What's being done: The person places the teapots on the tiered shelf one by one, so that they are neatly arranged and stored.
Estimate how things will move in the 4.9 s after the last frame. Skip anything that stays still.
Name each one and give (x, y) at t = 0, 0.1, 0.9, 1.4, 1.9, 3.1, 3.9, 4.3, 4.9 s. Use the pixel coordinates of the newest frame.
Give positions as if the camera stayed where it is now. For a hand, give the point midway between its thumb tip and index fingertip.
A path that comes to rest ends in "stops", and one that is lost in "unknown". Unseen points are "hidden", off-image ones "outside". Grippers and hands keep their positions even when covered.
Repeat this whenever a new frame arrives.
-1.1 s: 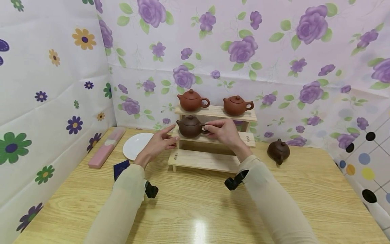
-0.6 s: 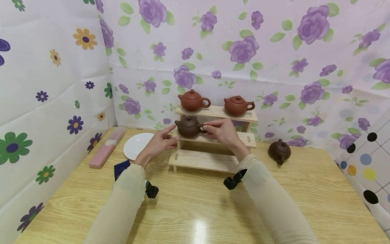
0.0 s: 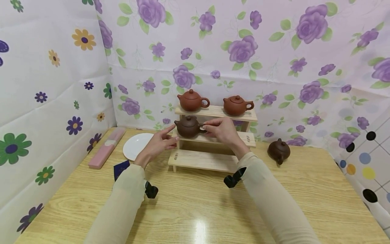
right hand: (200, 127) (200, 126) (201, 126) (216, 118) (242, 120) (282, 151) (277, 156) stops

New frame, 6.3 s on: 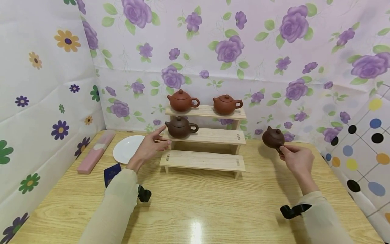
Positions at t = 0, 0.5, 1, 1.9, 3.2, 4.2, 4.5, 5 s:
dark brown clay teapot: (273, 138) (273, 137) (271, 136) (266, 132) (245, 128) (230, 129) (228, 129) (225, 130)
right hand: (276, 145) (279, 142) (281, 140) (278, 135) (257, 129) (242, 128) (240, 128) (237, 128)

